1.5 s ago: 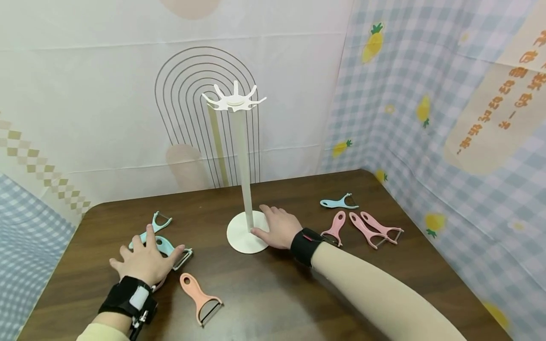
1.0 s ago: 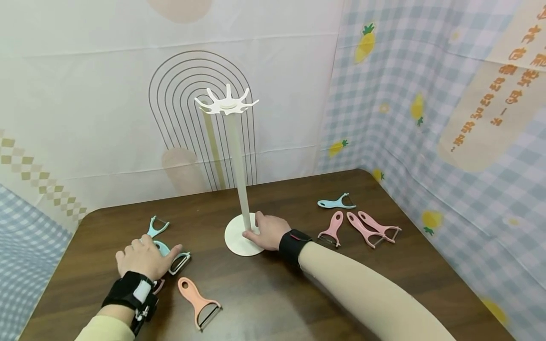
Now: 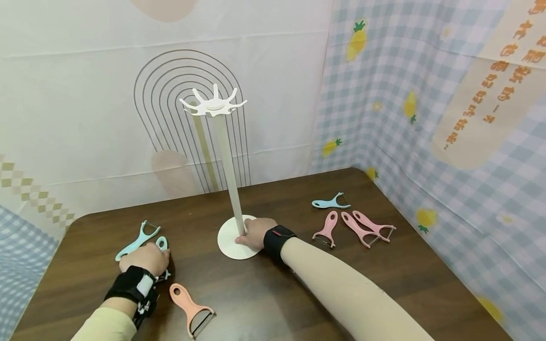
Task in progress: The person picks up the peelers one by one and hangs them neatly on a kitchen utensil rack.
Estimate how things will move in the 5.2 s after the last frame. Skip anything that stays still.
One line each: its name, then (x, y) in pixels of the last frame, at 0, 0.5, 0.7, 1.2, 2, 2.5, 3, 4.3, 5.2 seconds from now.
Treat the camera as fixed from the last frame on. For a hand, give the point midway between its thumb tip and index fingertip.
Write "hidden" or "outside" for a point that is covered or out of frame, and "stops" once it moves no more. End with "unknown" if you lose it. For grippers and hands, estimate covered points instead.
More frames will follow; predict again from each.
light blue peeler: (163, 247) (166, 244) (166, 243) (168, 246) (175, 228) (193, 161) (195, 120) (204, 118) (207, 126)
left hand: (166, 254) (167, 254) (168, 251) (167, 260) (172, 234) (193, 166) (196, 127) (204, 126) (186, 154)

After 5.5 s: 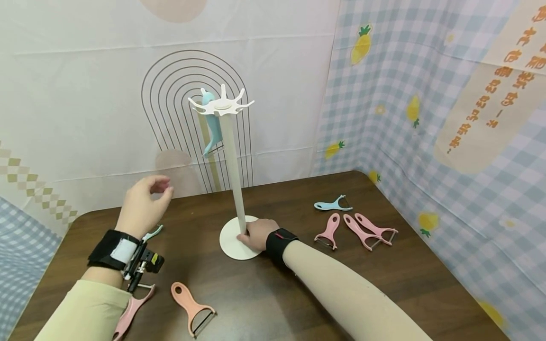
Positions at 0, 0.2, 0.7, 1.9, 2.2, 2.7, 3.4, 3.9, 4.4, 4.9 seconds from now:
light blue peeler: (149, 236) (149, 236) (149, 236) (143, 240) (143, 240) (142, 242) (145, 239) (151, 220) (163, 196) (169, 178)
left hand: (173, 184) (162, 207) (137, 239) (135, 247) (135, 248) (135, 252) (137, 248) (148, 215) (159, 191) (161, 174)

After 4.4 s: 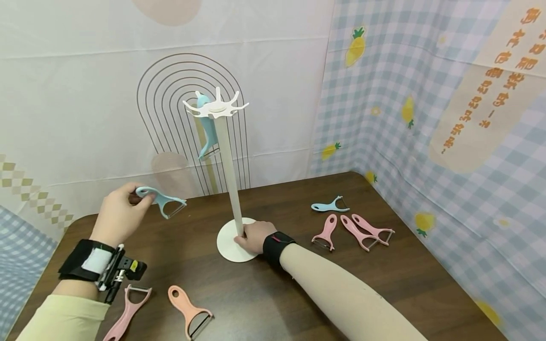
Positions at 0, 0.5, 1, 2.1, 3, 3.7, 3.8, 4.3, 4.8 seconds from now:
light blue peeler: (160, 198) (165, 181) (175, 159) (183, 130) (189, 130) (200, 134) stops
left hand: (155, 193) (157, 177) (167, 150) (177, 110) (185, 108) (181, 119) (179, 126) (178, 181) (194, 241)

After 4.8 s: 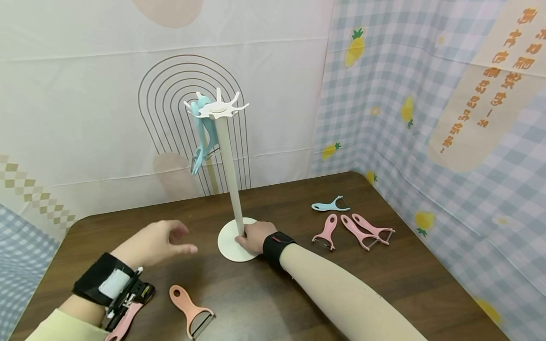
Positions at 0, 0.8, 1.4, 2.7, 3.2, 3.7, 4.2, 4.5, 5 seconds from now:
orange peeler: (190, 310) (190, 310) (191, 310) (188, 305) (189, 297) (176, 265) (171, 225) (165, 206) (162, 178)
left hand: (195, 240) (190, 297) (184, 300) (179, 305) (178, 295) (171, 261) (168, 221) (159, 201) (150, 171)

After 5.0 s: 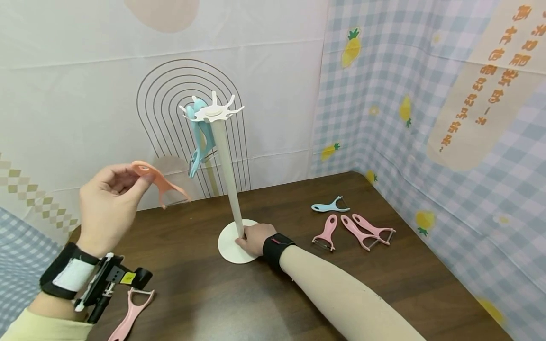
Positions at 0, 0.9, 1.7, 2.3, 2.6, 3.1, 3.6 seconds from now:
orange peeler: (160, 181) (171, 151) (189, 147) (194, 147) (191, 149) (201, 148) (201, 148)
left hand: (148, 174) (163, 133) (183, 127) (188, 128) (188, 130) (175, 151) (159, 233)

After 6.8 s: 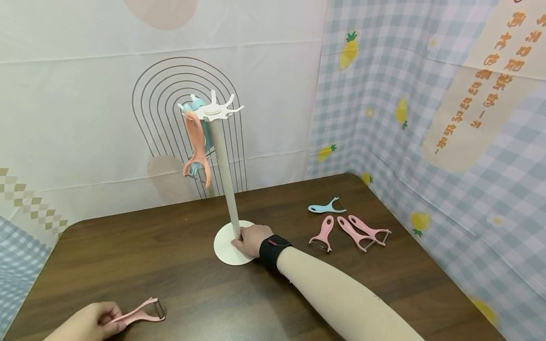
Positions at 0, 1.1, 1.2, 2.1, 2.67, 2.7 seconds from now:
pink peeler: (136, 315) (141, 221) (145, 215) (177, 170) (203, 152) (204, 152)
left hand: (124, 324) (134, 218) (139, 212) (169, 153) (195, 133) (196, 133)

